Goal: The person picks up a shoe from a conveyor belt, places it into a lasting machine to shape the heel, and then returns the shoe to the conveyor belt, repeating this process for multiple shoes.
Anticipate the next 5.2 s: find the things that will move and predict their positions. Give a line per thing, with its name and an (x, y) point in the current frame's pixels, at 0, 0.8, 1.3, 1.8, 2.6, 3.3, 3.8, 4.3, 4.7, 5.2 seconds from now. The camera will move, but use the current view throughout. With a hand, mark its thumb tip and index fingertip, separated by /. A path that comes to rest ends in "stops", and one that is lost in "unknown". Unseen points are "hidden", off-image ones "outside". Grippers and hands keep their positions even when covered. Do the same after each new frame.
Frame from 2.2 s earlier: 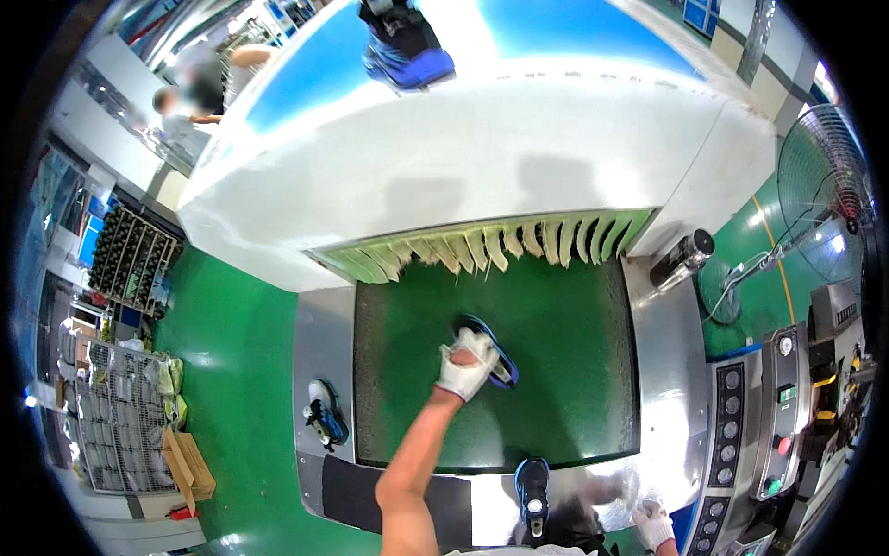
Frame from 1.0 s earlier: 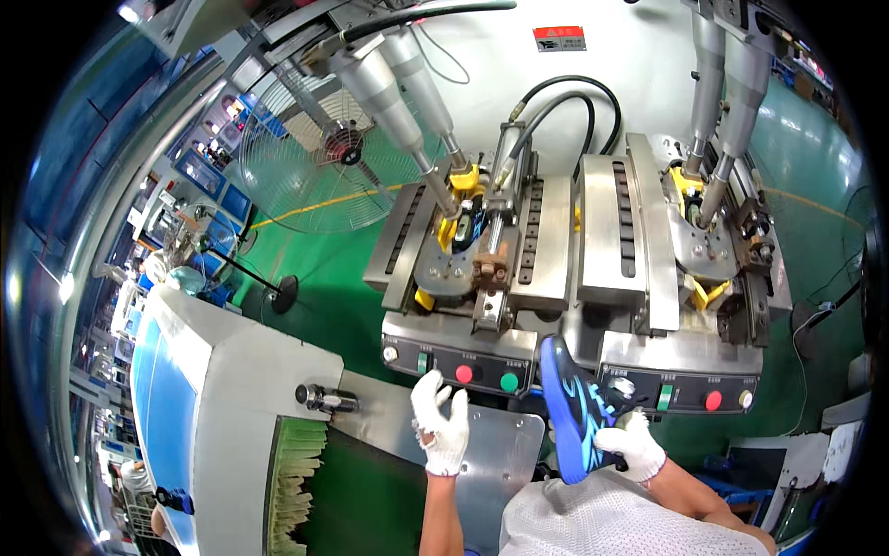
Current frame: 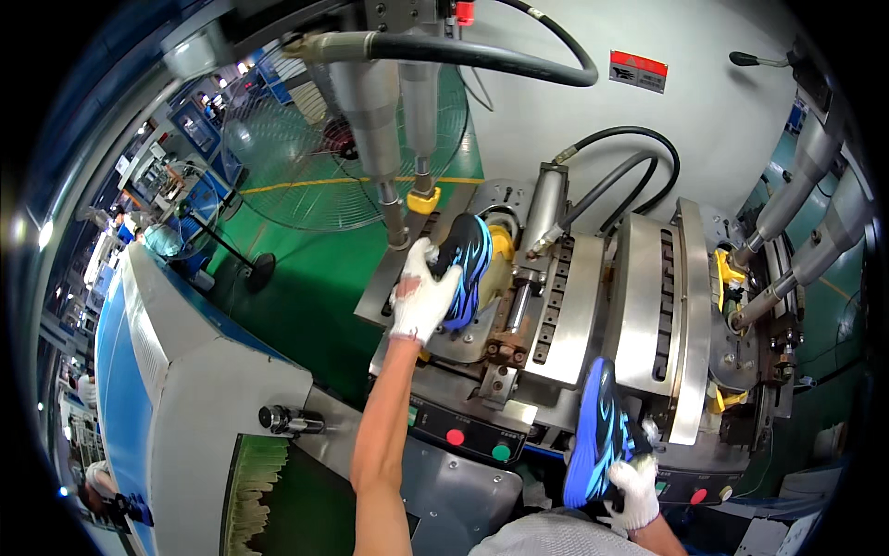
black and blue sneaker: (601, 435) (503, 265) (506, 267) (524, 264) (507, 267) (526, 232) (477, 272) hidden hidden hidden
black and blue sneaker: (463, 268) (414, 540) (418, 543) (416, 541) (414, 543) (413, 543) (416, 543) (421, 541) (431, 538) outside
black and blue sneaker: outside outside outside outside outside outside outside outside (410, 531) outside
left hand: (456, 274)/(423, 246) outside outside outside (433, 551)/(411, 553) (433, 546)/(411, 549) (444, 546)/(421, 545) outside (424, 549)/(399, 539) outside
right hand: (608, 465)/(608, 433) (492, 263)/(504, 257) (496, 230)/(513, 235) (520, 218)/(521, 215) (496, 243)/(508, 236) (504, 207)/(510, 201) (514, 439)/(502, 405) outside/(434, 532) (438, 544)/(452, 528) outside

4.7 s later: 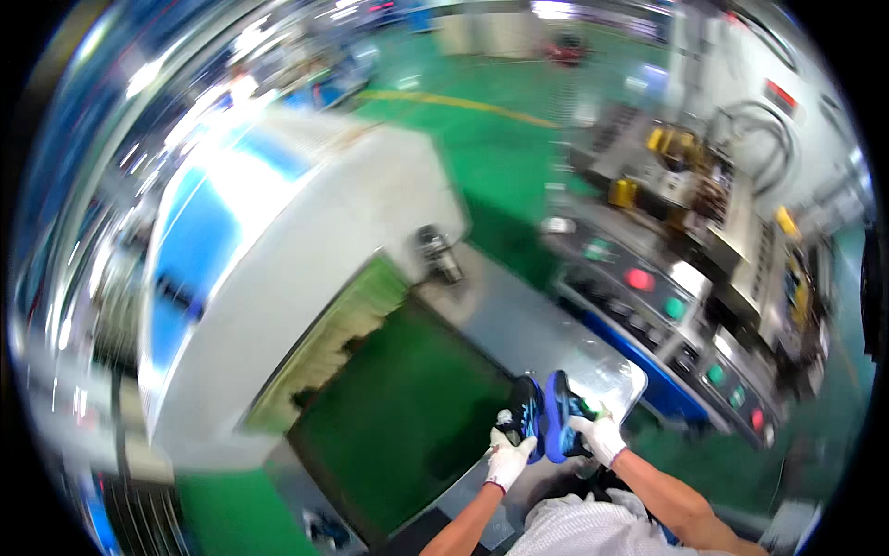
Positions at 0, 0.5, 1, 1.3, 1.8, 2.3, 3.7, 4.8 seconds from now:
black and blue sneaker: (564, 416) (726, 538) hidden hidden hidden hidden hidden hidden
black and blue sneaker: (524, 417) (718, 504) hidden hidden hidden hidden hidden hidden
black and blue sneaker: hidden hidden hidden hidden hidden hidden (465, 428) (774, 446)
left hand: (532, 442)/(500, 430) (688, 511)/(704, 473) unknown
right hand: (569, 424)/(580, 412) (720, 548)/(721, 550) unknown

